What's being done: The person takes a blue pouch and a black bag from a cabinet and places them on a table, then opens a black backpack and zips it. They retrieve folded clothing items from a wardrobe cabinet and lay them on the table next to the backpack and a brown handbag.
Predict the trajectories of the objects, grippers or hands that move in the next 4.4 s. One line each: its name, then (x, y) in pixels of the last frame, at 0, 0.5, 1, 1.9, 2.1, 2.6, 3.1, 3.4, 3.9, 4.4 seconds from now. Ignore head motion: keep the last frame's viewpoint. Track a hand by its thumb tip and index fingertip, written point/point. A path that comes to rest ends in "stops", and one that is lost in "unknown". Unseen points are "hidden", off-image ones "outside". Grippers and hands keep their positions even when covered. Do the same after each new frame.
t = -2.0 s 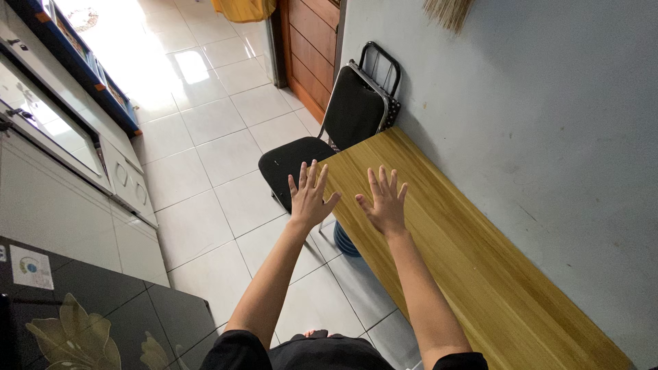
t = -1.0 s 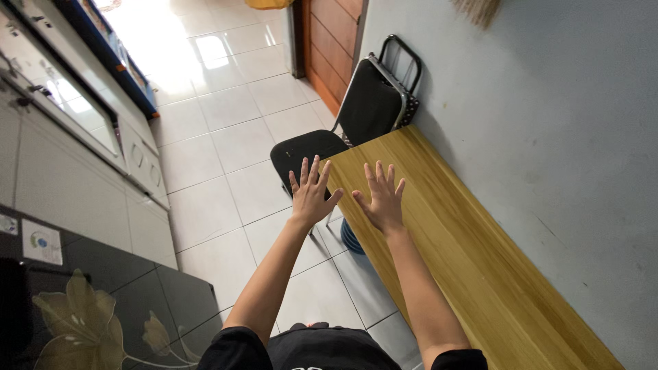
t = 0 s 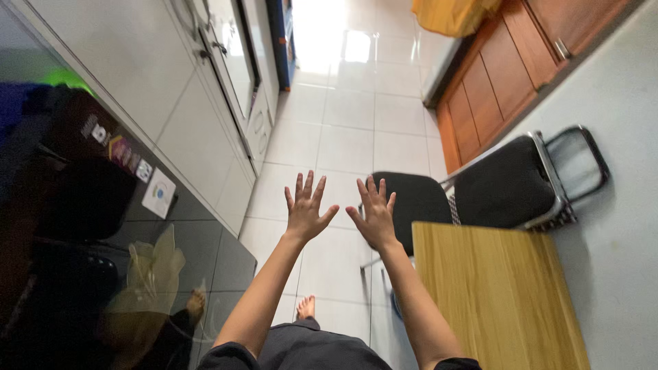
white wardrobe door: (144, 77) (144, 77) (144, 77) (144, 77) outside outside outside outside (175, 81) (162, 170)
left hand: (338, 209)/(323, 178) (297, 146)/(279, 119) (271, 88)/(246, 70) (210, 31)/(187, 13) (210, 31)/(187, 14) (228, 41)/(199, 27) (273, 41)/(251, 27) (287, 36)/(267, 27) (305, 83)/(282, 92) (295, 145)/(286, 148)
right hand: (345, 208)/(359, 181) (303, 140)/(311, 116) (280, 85)/(278, 62) (203, 7)/outside (197, 7)/(191, 8) (212, 3)/(209, 3) (253, 12)/(252, 15) (257, 37)/(252, 45) (282, 94)/(274, 96) (284, 107)/(273, 107)

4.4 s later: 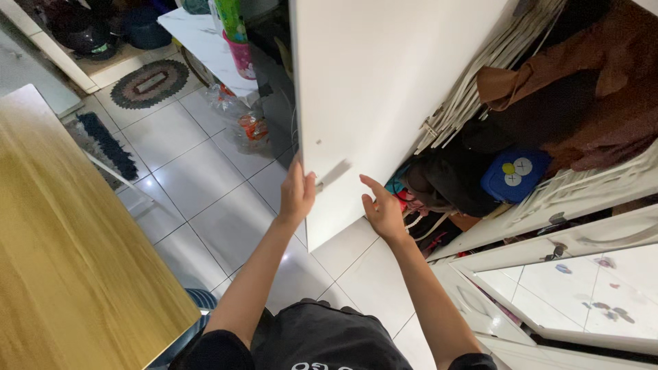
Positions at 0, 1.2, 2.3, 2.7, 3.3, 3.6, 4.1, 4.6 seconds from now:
white wardrobe door: (375, 92) (275, 101) stops
blue cartoon-face pouch: (515, 175) (515, 175) (515, 175) (512, 173) (494, 181) (480, 190) (437, 212) (375, 235)
left hand: (311, 172)/(303, 150) (424, 214)/(420, 187) (472, 178)/(474, 158) (476, 174)/(478, 154) (475, 178)/(468, 159) (469, 175)/(457, 157) (415, 204)/(403, 186) (348, 238)/(330, 222)
right hand: (362, 194)/(362, 174) (459, 233)/(467, 221) (513, 187)/(521, 201) (507, 184)/(513, 189) (483, 210)/(485, 214) (481, 224)/(485, 228) (456, 227)/(460, 223) (396, 238)/(393, 216)

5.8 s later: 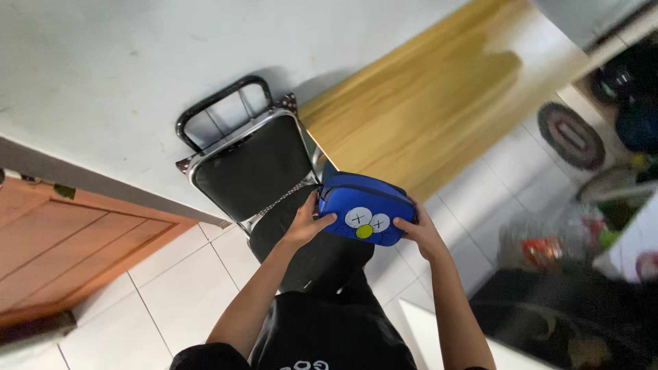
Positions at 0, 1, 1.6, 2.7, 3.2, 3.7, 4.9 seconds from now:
blue cartoon-face pouch: (366, 210) (337, 90) (338, 89) (338, 93) (338, 93) (338, 93) hidden
left hand: (334, 216)/(323, 191) (328, 121)/(308, 108) (339, 121)/(318, 104) (379, 172)/(373, 139) (451, 250)/(458, 214) outside/(521, 347) outside
right hand: (395, 219)/(404, 197) (358, 86)/(356, 54) (361, 87)/(367, 51) (392, 171)/(418, 143) (455, 257)/(494, 239) outside outside

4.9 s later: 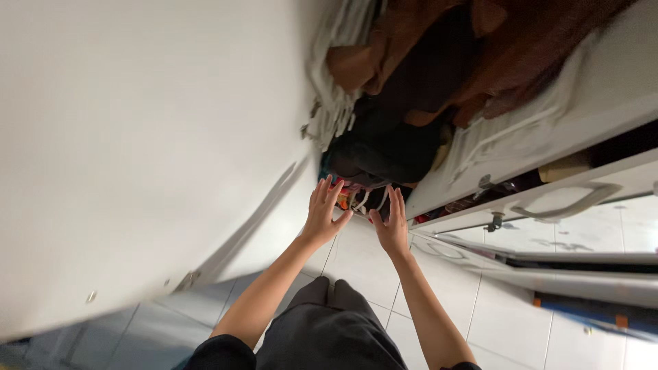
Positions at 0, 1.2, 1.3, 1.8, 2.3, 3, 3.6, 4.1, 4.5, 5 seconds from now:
black backpack: (386, 149) (388, 146) (388, 146) (389, 154) (382, 177) (370, 219) (333, 274) (272, 351) outside outside
left hand: (352, 212)/(342, 181) (369, 143)/(352, 127) (368, 143)/(351, 127) (360, 154)/(354, 136) (346, 180)/(342, 164) (326, 230)/(322, 233) (313, 287)/(296, 275) (241, 361)/(239, 358) outside outside
right hand: (373, 212)/(390, 190) (415, 164)/(417, 170) (414, 162)/(414, 167) (415, 169)/(423, 163) (415, 196)/(420, 187) (411, 229)/(411, 220) (368, 265)/(365, 256) (297, 345)/(288, 333) outside outside

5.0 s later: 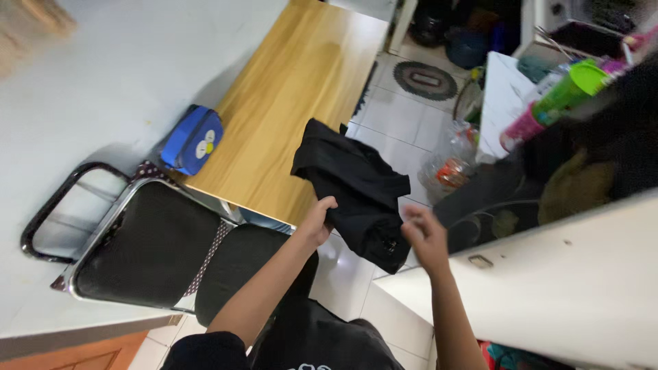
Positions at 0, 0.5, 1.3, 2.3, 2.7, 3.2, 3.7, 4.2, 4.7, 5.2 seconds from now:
black backpack: (352, 193) (317, 179) (270, 155) (264, 151) stops
left hand: (337, 201)/(339, 190) (275, 183)/(277, 162) (228, 136)/(217, 120) (256, 156)/(232, 137) (283, 168)/(267, 144) (344, 208)/(337, 178) (428, 266)/(432, 234) (502, 364)/(523, 335) outside outside
right hand: (403, 225)/(405, 208) (370, 150)/(354, 158) (309, 136)/(305, 130) (310, 131)/(318, 119) (318, 146)/(328, 125) (361, 202)/(378, 178) (431, 270)/(456, 249) (507, 367)/(544, 360) outside outside

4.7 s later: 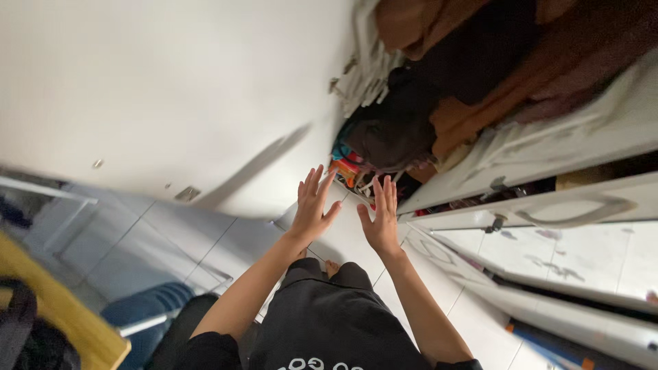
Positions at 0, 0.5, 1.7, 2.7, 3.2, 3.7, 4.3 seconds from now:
brown leather handbag: (391, 134) (391, 134) (386, 141) (377, 179) (359, 204) (337, 233) (264, 302)
left hand: (341, 204)/(332, 173) (352, 180)/(351, 154) (359, 143)/(349, 132) (341, 163)/(337, 169) (328, 206)/(328, 206) (317, 249)/(319, 247) (253, 327)/(256, 310)
right hand: (359, 205)/(376, 178) (393, 196)/(417, 183) (405, 155)/(414, 158) (394, 210)/(389, 211) (375, 246)/(376, 248) (368, 271)/(378, 252) (284, 274)/(260, 254)

